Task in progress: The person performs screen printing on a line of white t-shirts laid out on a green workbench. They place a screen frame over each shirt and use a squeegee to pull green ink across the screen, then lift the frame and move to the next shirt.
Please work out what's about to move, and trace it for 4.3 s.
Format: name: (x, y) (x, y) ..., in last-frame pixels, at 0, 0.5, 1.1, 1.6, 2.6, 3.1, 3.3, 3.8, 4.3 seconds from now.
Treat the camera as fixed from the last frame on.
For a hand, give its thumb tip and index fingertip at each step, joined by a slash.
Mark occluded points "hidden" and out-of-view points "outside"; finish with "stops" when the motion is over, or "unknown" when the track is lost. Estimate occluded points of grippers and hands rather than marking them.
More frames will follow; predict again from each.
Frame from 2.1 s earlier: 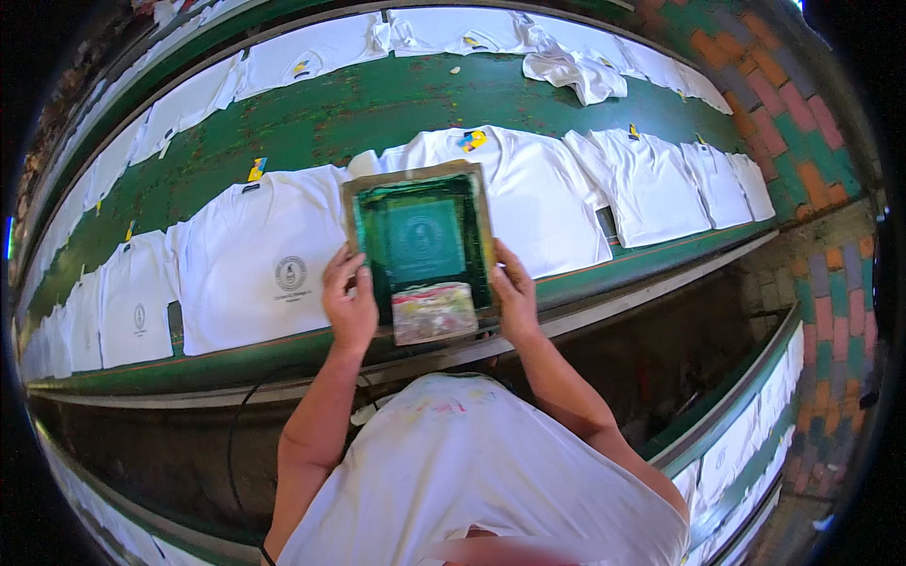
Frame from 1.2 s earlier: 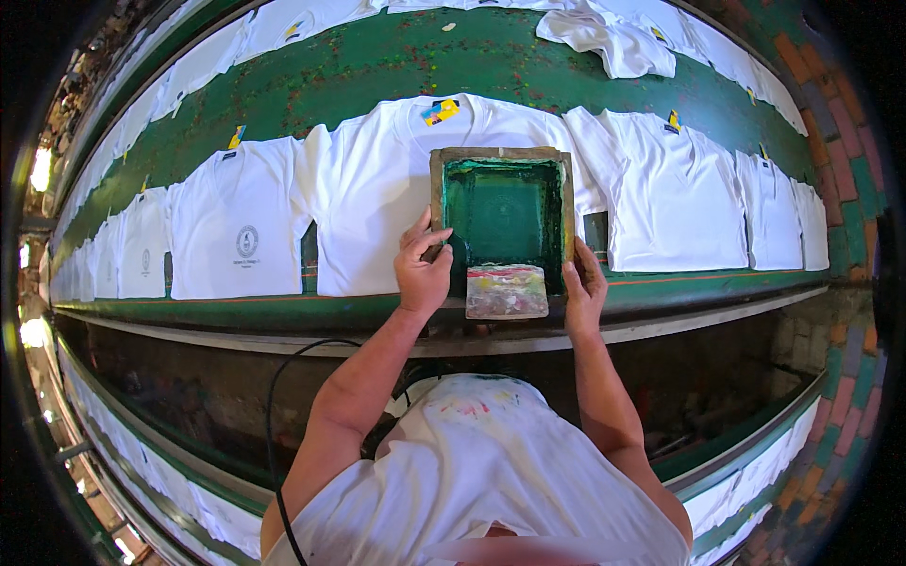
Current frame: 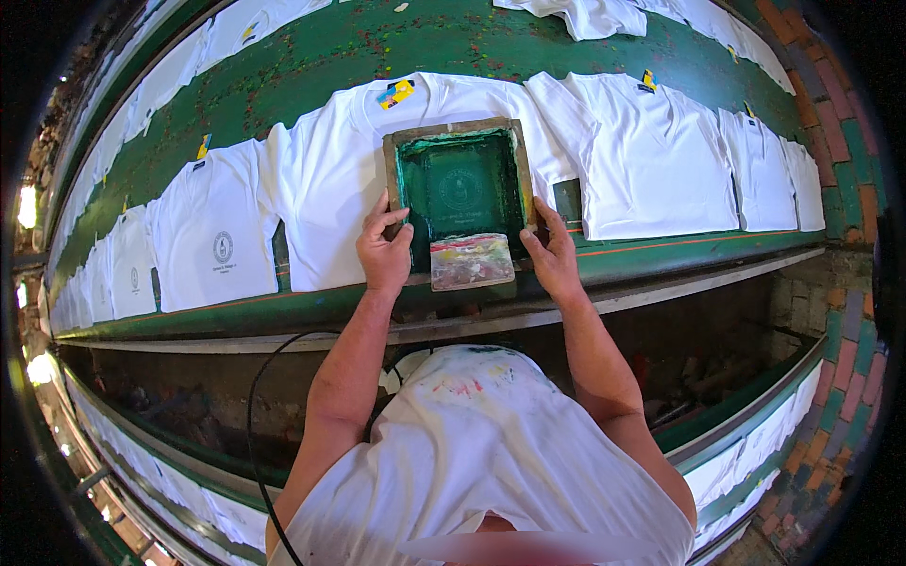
paint-stained squeegee: (471, 262) (466, 260) (471, 208) (456, 187) (461, 217) (463, 147) (462, 159) (459, 242) (470, 261)
left hand: (406, 226)/(406, 212) (412, 217)/(403, 194) (404, 219)/(409, 200) (393, 219)/(400, 204) (394, 215)/(403, 196) (397, 212)/(404, 196) (395, 213)/(404, 198) (395, 215)/(400, 203) (392, 216)/(387, 197)
right hand: (523, 231)/(537, 199) (492, 287)/(482, 251) (507, 207)/(484, 193) (494, 197)/(462, 179) (498, 224)/(463, 212) (497, 152)/(469, 139) (495, 164)/(465, 151) (496, 256)/(466, 237) (513, 269)/(504, 244)

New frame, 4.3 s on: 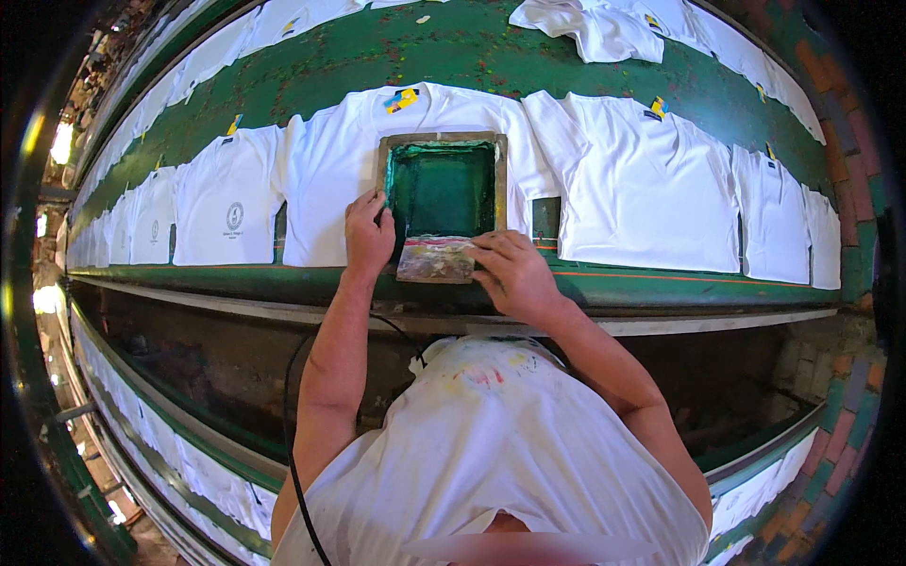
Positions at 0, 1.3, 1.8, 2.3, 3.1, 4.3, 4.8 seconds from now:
wooden screen printing frame with green mesh: (442, 201) (553, 197) (718, 256) (686, 224) (676, 223) (686, 216) (687, 222)
paint-stained squeegee: (436, 260) (550, 278) (709, 309) (685, 277) (678, 277) (695, 257) (695, 225)
left hand: (383, 212)/(382, 194) (482, 219)/(479, 199) (685, 262)/(696, 246) (648, 238)/(654, 225) (637, 240)/(641, 228) (647, 227)/(649, 201) (644, 226)/(648, 206)
right hand: (478, 275)/(469, 249) (609, 251)/(620, 220) (743, 294)/(745, 276) (717, 259)/(721, 240) (707, 261)/(713, 240) (712, 272)/(706, 253) (712, 231)/(701, 221)

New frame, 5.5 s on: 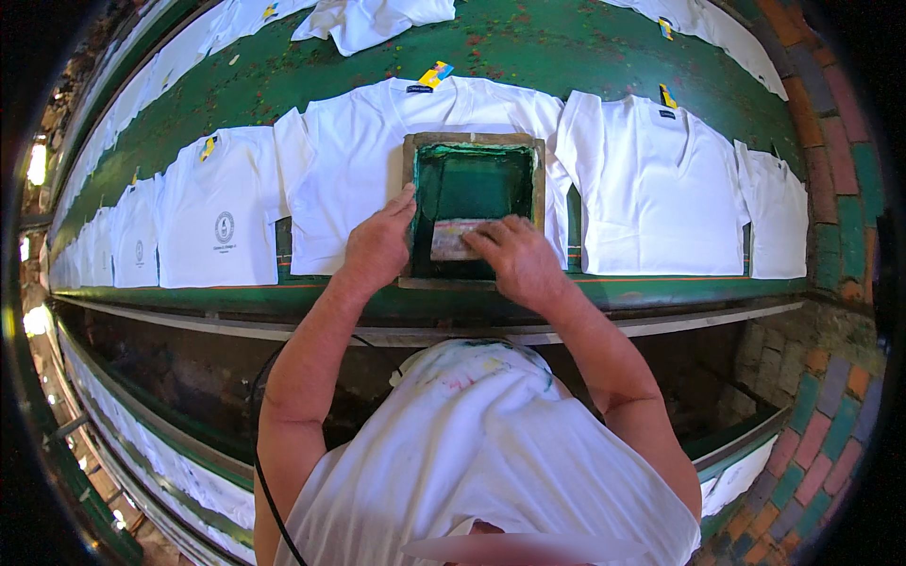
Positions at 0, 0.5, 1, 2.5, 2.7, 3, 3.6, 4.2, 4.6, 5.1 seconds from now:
wooden screen printing frame with green mesh: (471, 209) (472, 211) (470, 207) (474, 220) (473, 212) (533, 206) (725, 256) (690, 224) (687, 223) (678, 221)
paint-stained squeegee: (464, 239) (475, 166) (469, 253) (470, 286) (471, 288) (534, 292) (721, 309) (697, 279) stops
left hand: (397, 231)/(412, 203) (394, 230)/(410, 200) (393, 229)/(407, 202) (412, 233)/(415, 208) (407, 236)/(411, 215) (460, 229)/(458, 209) (694, 267)/(704, 252) (656, 241)/(660, 229) (652, 239)/(656, 227) (646, 237)/(647, 230)
right hand: (496, 260)/(471, 235) (511, 177)/(485, 154) (510, 257)/(481, 242) (543, 257)/(564, 220) (539, 255)/(551, 221) (593, 260)/(602, 226) (751, 292)/(748, 275) (719, 261)/(723, 241) (716, 260)/(721, 239) (723, 271)/(734, 248)

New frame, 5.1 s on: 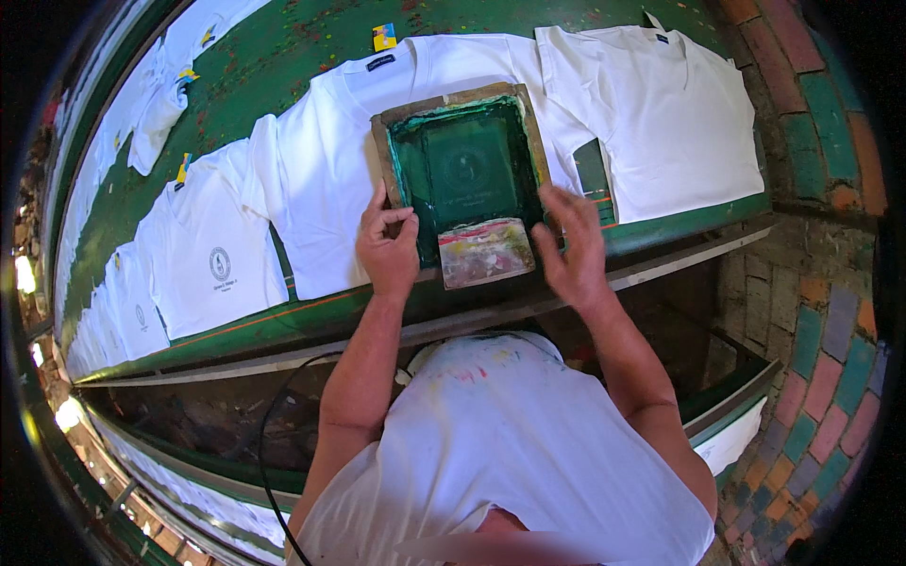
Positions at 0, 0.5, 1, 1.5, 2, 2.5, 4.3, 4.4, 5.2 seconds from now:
wooden screen printing frame with green mesh: (463, 180) (471, 177) (472, 178) (470, 180) (468, 181) (461, 176) (632, 218) (641, 221) (727, 216)
paint-stained squeegee: (486, 253) (475, 238) (465, 143) (473, 224) (455, 141) (471, 204) (612, 295) (621, 298) (707, 278)
left hand: (412, 220)/(407, 212) (393, 176)/(407, 106) (393, 180)/(411, 113) (392, 182)/(408, 114) (388, 181)/(404, 115) (383, 179)/(401, 111) (560, 225)/(558, 214) (579, 229)/(576, 222) (711, 214)/(704, 213)
right hand: (539, 231)/(545, 193) (509, 255)/(481, 232) (504, 143)/(475, 133) (505, 238)/(475, 220) (499, 150)/(461, 132) (513, 199)/(481, 188) (691, 243)/(680, 213) (699, 253)/(688, 223) (757, 262)/(750, 237)

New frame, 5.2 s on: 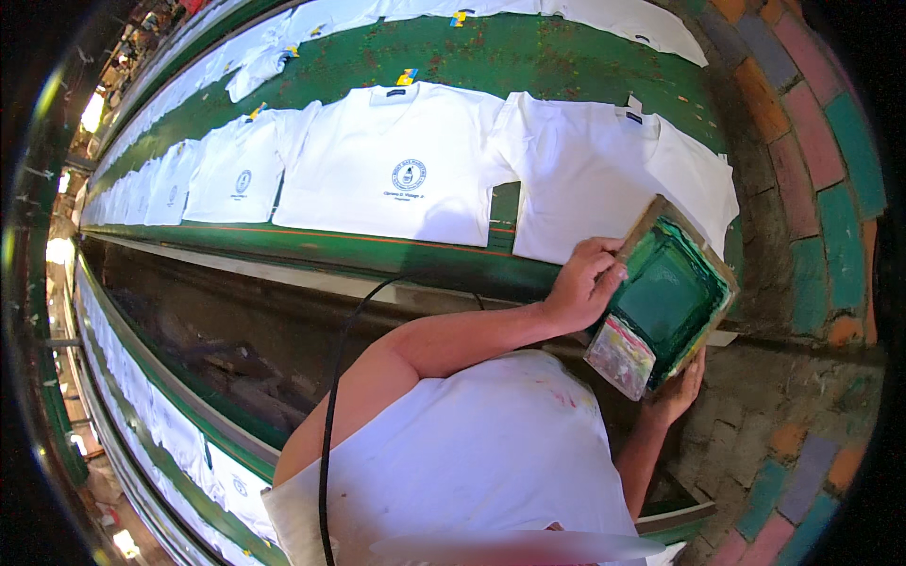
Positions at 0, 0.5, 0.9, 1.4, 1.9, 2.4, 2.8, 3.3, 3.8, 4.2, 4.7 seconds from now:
wooden screen printing frame with green mesh: (660, 294) (702, 292) (748, 279) (671, 236) (614, 210) (666, 220) (764, 287) (675, 227) (670, 227) stops
paint-stained squeegee: (620, 357) (667, 354) (718, 338) (640, 307) (593, 297) (640, 293) (736, 342) (667, 283) (666, 284) (661, 283) (679, 278)
left hand: (622, 272)/(618, 273) (665, 278)/(670, 271) (707, 279)/(722, 269) (600, 238)/(624, 226) (537, 232)/(556, 217) (603, 231)/(618, 201) (722, 284)/(738, 269) (634, 239)/(643, 225) (627, 244)/(633, 231) stops
right hand: (698, 364)/(700, 339) (732, 360)/(728, 338) (773, 338)/(765, 314) (728, 306)/(718, 267) (682, 276)/(673, 238) (718, 284)/(711, 254) (786, 344)/(777, 321) (710, 267)/(716, 249) (702, 265)/(711, 246) (702, 266)/(707, 246) (700, 288)/(706, 265)

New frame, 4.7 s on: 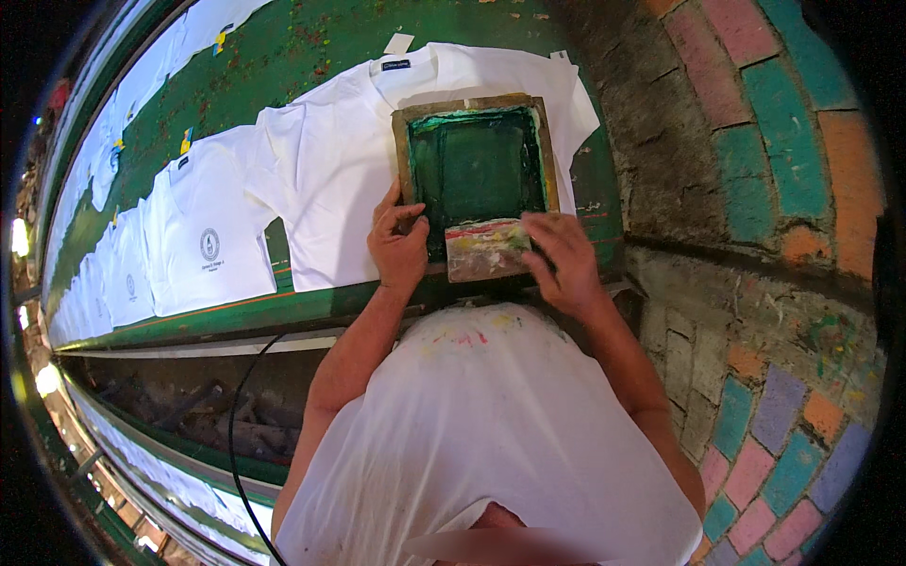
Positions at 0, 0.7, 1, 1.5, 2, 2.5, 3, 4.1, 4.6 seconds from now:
wooden screen printing frame with green mesh: (476, 178) (489, 164) (489, 165) (482, 179) stops
paint-stained squeegee: (488, 250) (503, 249) (503, 245) (489, 248) (487, 240) (490, 171) (483, 194) (482, 211) (481, 189)
left hand: (420, 220)/(420, 208) (441, 224)/(443, 217) (443, 217)/(445, 209) (427, 216)/(428, 209) (425, 216)/(427, 212) (426, 211)/(422, 189) (419, 214)/(421, 189) (407, 209)/(411, 185) (411, 207)/(413, 183)
right hand: (530, 251)/(526, 222) (531, 270)/(508, 250) (532, 265)/(507, 244) (518, 269)/(500, 247) (513, 255)/(491, 236) (516, 173)/(494, 160) (517, 205)/(484, 184) (519, 206)/(491, 197) (519, 196)/(482, 180)

